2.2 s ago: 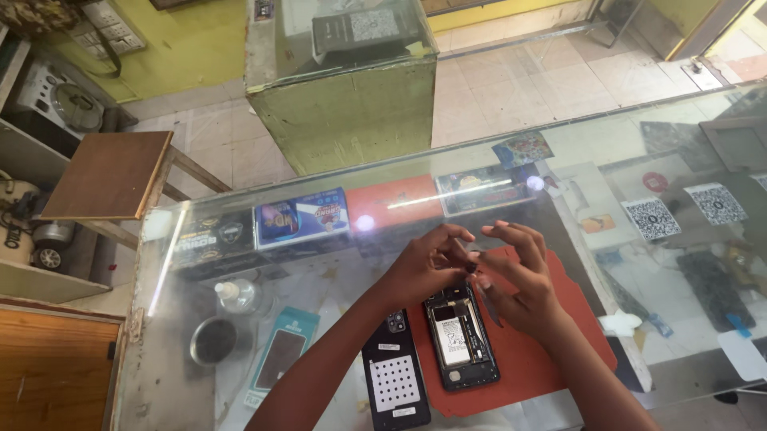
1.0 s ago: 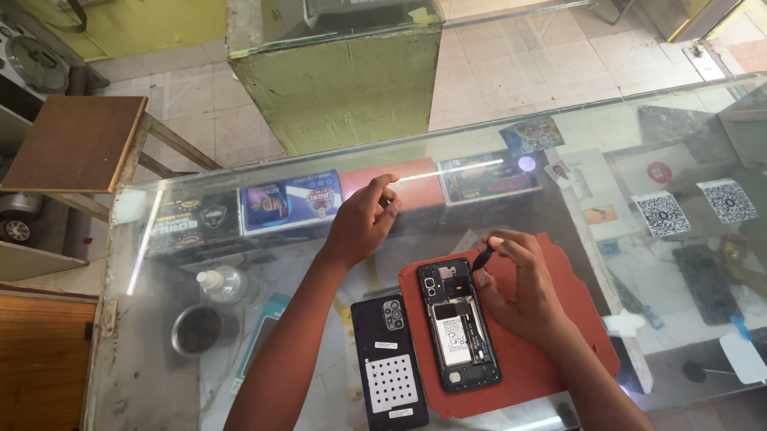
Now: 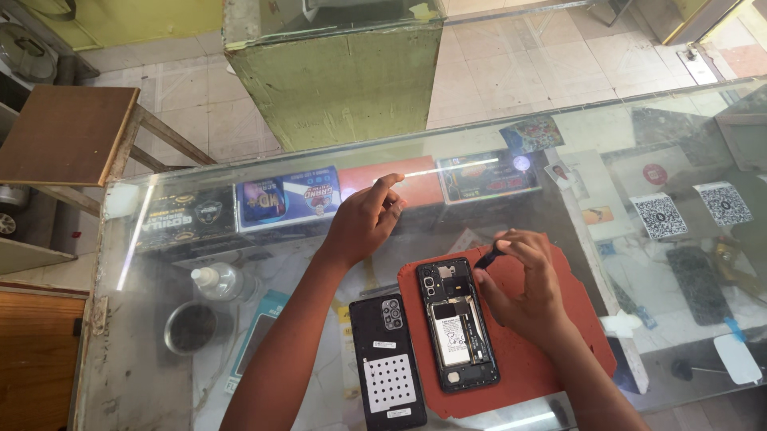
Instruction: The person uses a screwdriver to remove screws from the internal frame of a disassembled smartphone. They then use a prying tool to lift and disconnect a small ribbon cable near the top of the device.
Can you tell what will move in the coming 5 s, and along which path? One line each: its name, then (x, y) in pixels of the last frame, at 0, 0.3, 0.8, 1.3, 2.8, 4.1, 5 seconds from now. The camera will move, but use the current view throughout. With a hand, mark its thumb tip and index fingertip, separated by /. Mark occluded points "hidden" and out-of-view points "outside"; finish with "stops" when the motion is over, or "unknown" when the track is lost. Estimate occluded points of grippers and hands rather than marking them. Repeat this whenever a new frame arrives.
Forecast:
left hand: (402, 206)/(402, 177) (401, 206)/(401, 177) (401, 206)/(402, 179) (401, 207)/(402, 180) (429, 228)/(433, 201) stops
right hand: (485, 271)/(506, 244) (485, 268)/(508, 244) (487, 266)/(505, 234) (498, 262)/(501, 242) (488, 267)/(515, 242) stops

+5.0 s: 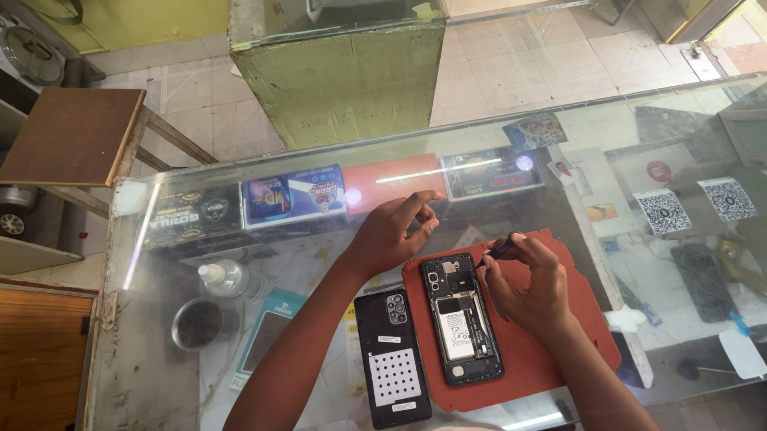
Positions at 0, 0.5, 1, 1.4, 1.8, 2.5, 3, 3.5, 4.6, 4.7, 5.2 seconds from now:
dark precision screwdriver: (499, 251) (490, 251) (501, 247) (500, 249) (514, 231) (483, 249) (474, 256) (454, 253) stops
left hand: (435, 226)/(439, 197) (438, 230)/(441, 200) (460, 262)/(478, 225) (462, 266)/(480, 231) (456, 257)/(473, 221) (429, 226)/(438, 196) (429, 227)/(437, 197) (429, 238)/(446, 205) (393, 205)/(393, 166) stops
right hand: (489, 259)/(517, 236) (484, 266)/(504, 235) (491, 258)/(522, 226) (489, 258)/(520, 226) (504, 237)/(538, 202) (471, 262)/(505, 230) (464, 265)/(495, 239) (451, 272)/(464, 228) (455, 263)/(464, 235) (462, 268)/(459, 245) (457, 269)/(464, 243)

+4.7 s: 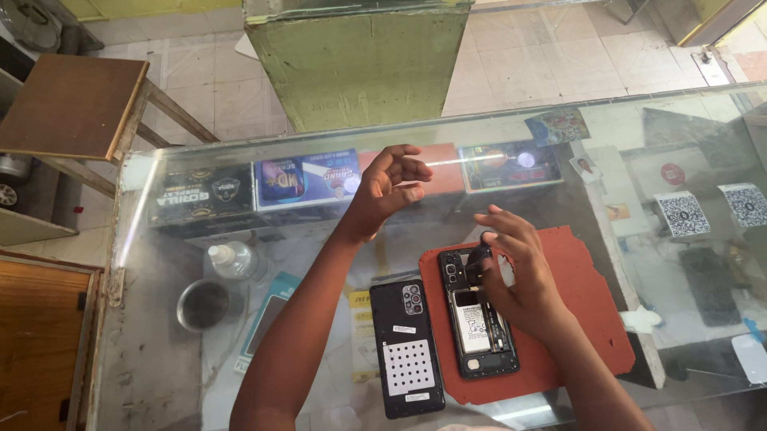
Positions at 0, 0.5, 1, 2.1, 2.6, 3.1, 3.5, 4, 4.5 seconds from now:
right hand: (485, 261)/(488, 237) (480, 262)/(493, 236) (482, 260)/(504, 226) (480, 258)/(502, 235) (478, 259)/(500, 233) (483, 256)/(508, 236) stops

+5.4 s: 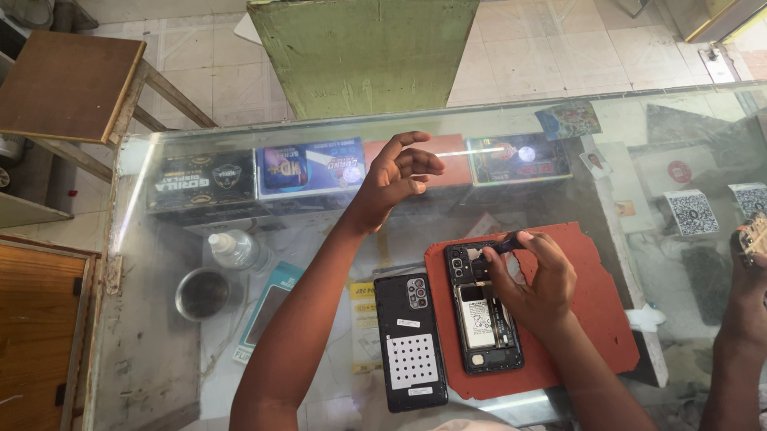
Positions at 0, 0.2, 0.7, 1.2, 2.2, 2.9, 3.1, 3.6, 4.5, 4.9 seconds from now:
dark precision screwdriver: (503, 245) (517, 246) (544, 253) (538, 242) stops
left hand: (424, 190)/(432, 143) (454, 241)/(475, 208) (443, 288)/(454, 269) (417, 327)/(423, 311) (430, 322)/(434, 300) (418, 319)/(422, 293) stops
right hand: (489, 250)/(524, 235) (499, 252)/(547, 235) (520, 261)/(577, 243) (523, 241)/(564, 224) (525, 241)/(567, 224) (521, 243)/(560, 226) (521, 242)/(561, 227) (523, 244)/(557, 228) stops

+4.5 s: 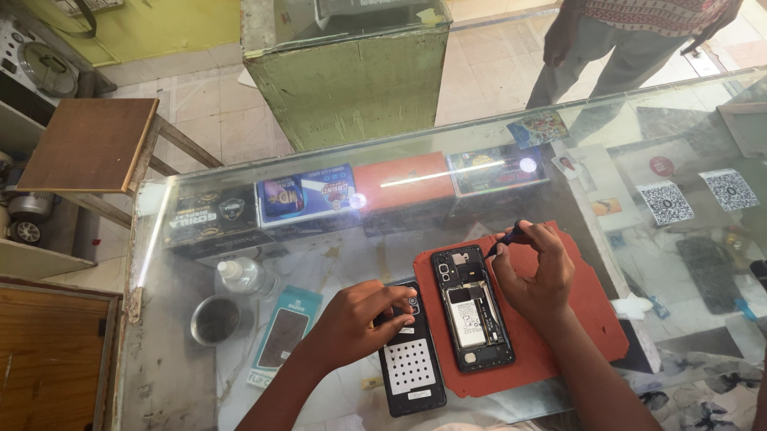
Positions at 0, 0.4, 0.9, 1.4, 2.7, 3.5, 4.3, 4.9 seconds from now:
dark precision screwdriver: (507, 238) (508, 238) (509, 236) (519, 229) (516, 229) (490, 258) (491, 259) (481, 267)
left hand: (408, 322)/(411, 294) (407, 322)/(411, 292) (409, 322)/(412, 293) (435, 303)/(435, 274) (442, 249)/(443, 225) stops
right hand: (502, 243)/(523, 221) (501, 244)/(524, 221) (503, 241)/(525, 219) (525, 225)/(550, 199) (509, 237)/(542, 216) (484, 269)/(511, 245) (486, 267)/(510, 250) (474, 274)/(499, 257)

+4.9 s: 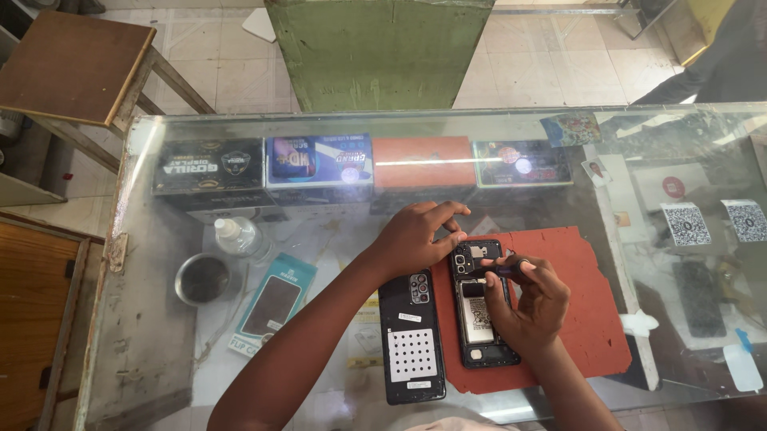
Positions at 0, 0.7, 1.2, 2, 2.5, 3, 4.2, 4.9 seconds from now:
dark precision screwdriver: (505, 269) (501, 271) (496, 276) (483, 254) (479, 263) (472, 265) (476, 263) (484, 261)
left hand: (461, 239)/(465, 214) (462, 238)/(465, 213) (462, 238)/(465, 213) (458, 256)/(482, 219) (450, 253)/(461, 203) (421, 203)/(424, 166) stops
right hand: (493, 276)/(528, 263) (491, 275)/(526, 265) (487, 283)/(520, 271) (486, 265)/(505, 231) (465, 276)/(495, 251) (467, 276)/(489, 246) (479, 271)/(496, 245) (489, 269)/(500, 245)

